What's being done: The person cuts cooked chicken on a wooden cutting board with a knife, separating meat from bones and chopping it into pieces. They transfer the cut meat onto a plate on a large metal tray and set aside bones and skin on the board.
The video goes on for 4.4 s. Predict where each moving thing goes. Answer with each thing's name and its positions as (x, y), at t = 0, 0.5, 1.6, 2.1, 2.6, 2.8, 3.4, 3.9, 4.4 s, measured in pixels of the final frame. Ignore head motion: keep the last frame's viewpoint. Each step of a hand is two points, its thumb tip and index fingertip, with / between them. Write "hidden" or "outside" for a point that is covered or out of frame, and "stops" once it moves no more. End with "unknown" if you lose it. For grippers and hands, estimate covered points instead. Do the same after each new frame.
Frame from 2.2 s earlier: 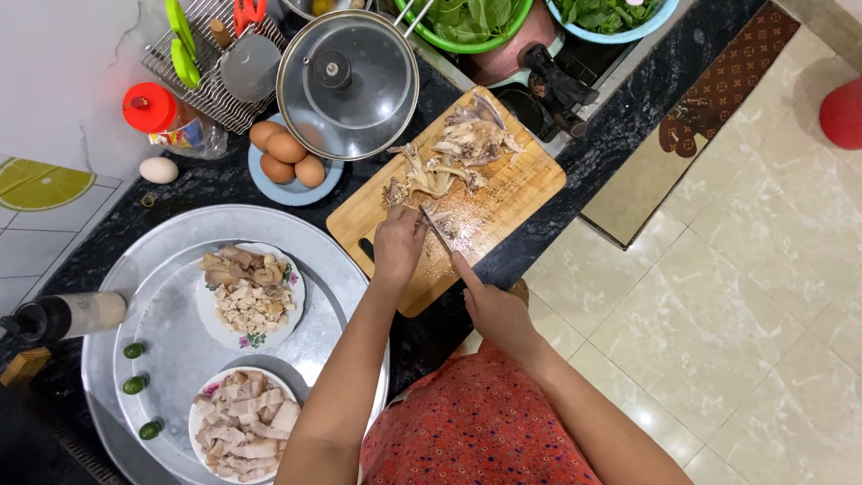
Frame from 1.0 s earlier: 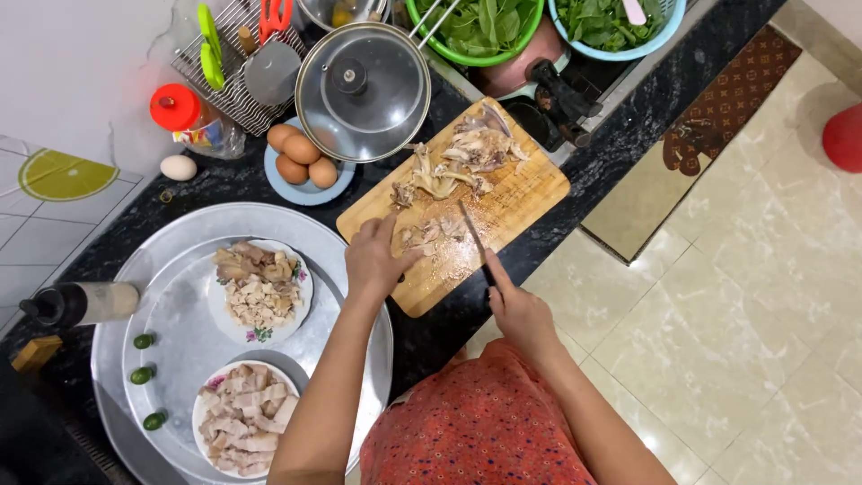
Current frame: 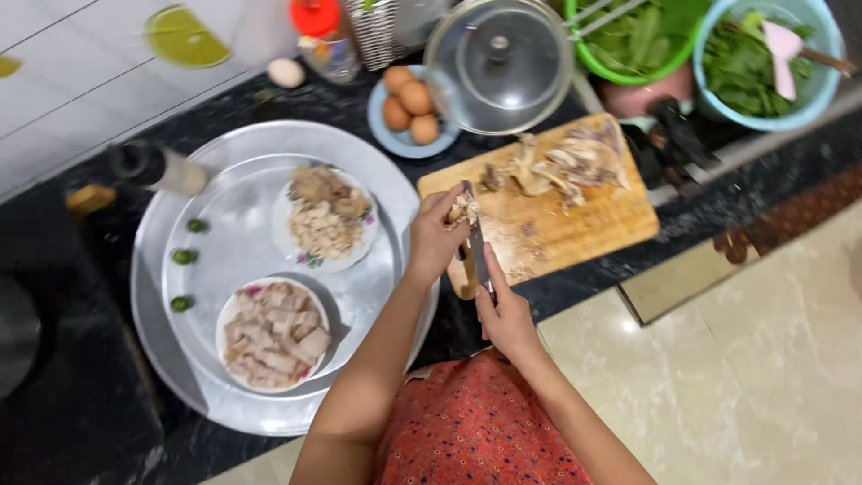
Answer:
kitchen knife with wooden handle: (480, 253) (310, 260) (566, 246) (571, 220) (584, 205) stops
handful of chopped chicken: (461, 210) (317, 225) hidden hidden hidden hidden hidden hidden hidden
small bony chicken piece: (493, 176) (493, 176) (484, 182) (481, 212) (500, 224) (501, 230) (507, 231) stops
left hand: (464, 225)/(462, 185) (331, 239)/(304, 206) (476, 191)/(476, 174) (474, 215)/(482, 205) (493, 228)/(490, 227) (490, 227)/(493, 222) (499, 232)/(498, 226) (498, 223)/(495, 215) (495, 226)/(499, 225)
right hand: (478, 291)/(492, 244) (369, 290)/(353, 241) (540, 305)/(555, 263) (529, 262)/(535, 232) (503, 230)/(507, 210) (504, 235)/(496, 221) (511, 225)/(505, 223) (500, 232)/(500, 217) (509, 238)/(503, 238)

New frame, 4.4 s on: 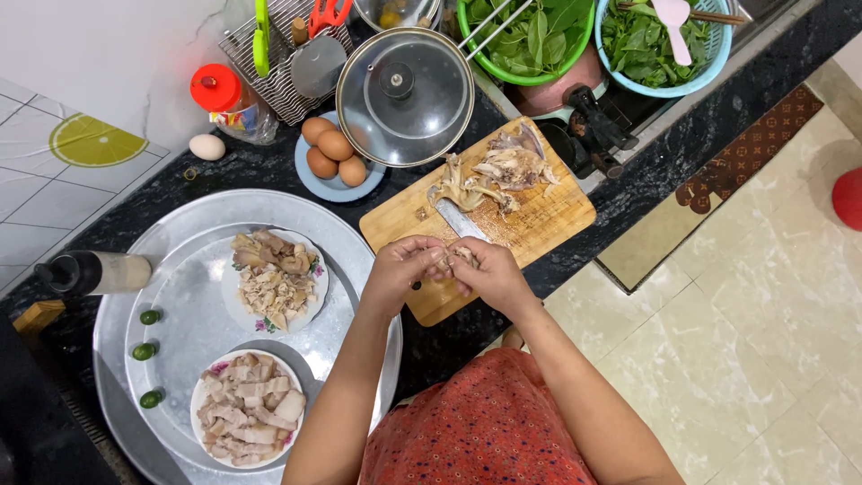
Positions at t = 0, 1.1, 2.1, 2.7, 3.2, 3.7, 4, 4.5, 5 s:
small bony chicken piece: (453, 255) (446, 253) (440, 253) (440, 256) (440, 277) (435, 271) (443, 267) (432, 261) (439, 256)
left hand: (437, 252)/(442, 248) (436, 263)/(433, 244) (432, 258)/(423, 247) (437, 271)/(428, 269) (436, 283)/(429, 284) (431, 287)/(431, 283) (439, 281)/(438, 276) (435, 275)/(438, 267) (443, 267)/(444, 262)
right hand: (451, 261)/(447, 261) (441, 257)/(434, 255) (439, 258)/(439, 267) (438, 265)/(441, 270) (451, 283)/(463, 284) (456, 276)/(451, 269) (453, 269)/(452, 269) (461, 256)/(451, 243) (444, 259)/(441, 239)

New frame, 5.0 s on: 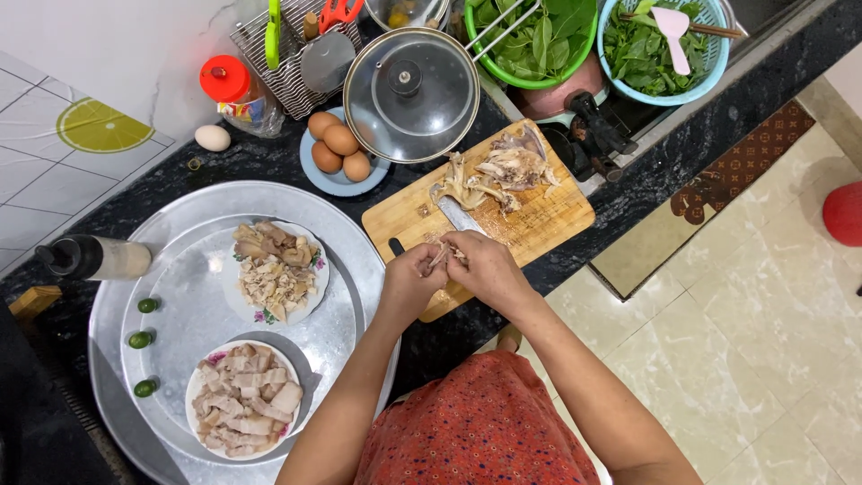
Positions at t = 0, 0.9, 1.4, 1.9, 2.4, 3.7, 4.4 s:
right hand: (448, 256)/(445, 236) (454, 259)/(453, 251) (459, 258)/(459, 257) (467, 253)/(455, 252) (455, 259)/(457, 248) (453, 267)/(453, 262) (457, 258)/(458, 252)

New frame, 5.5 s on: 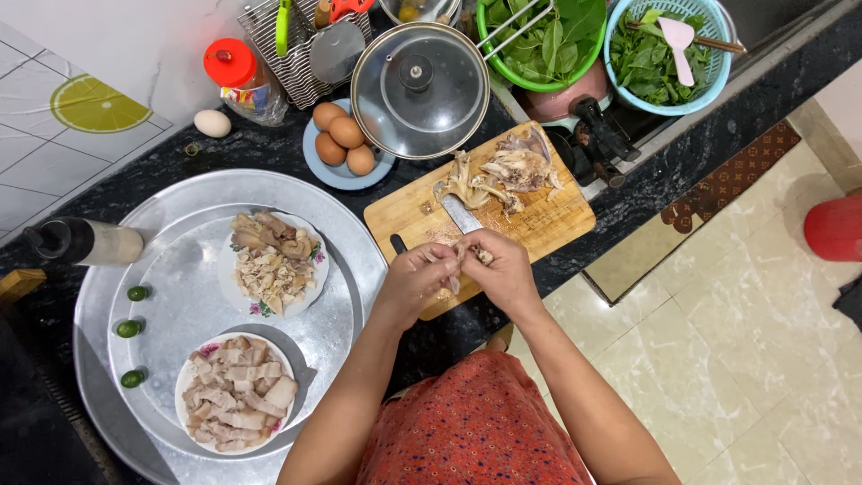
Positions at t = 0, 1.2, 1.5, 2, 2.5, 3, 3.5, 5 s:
small bony chicken piece: (457, 257) (452, 250) (449, 242) (452, 248) (452, 242) (451, 248) (474, 252) hidden
left hand: (449, 260)/(453, 258) (442, 250)/(445, 243) (440, 248)/(444, 240) (444, 247)/(449, 249) (440, 249)/(441, 240) (447, 253)/(444, 238) (436, 252)/(438, 234) (467, 254)/(455, 253)
right hand: (462, 254)/(462, 248) (460, 250)/(459, 242) (473, 240)/(470, 229) (462, 250)/(458, 239) (463, 253)/(464, 242) (457, 254)/(461, 244) (484, 249)/(481, 248) (527, 224)/(521, 233)

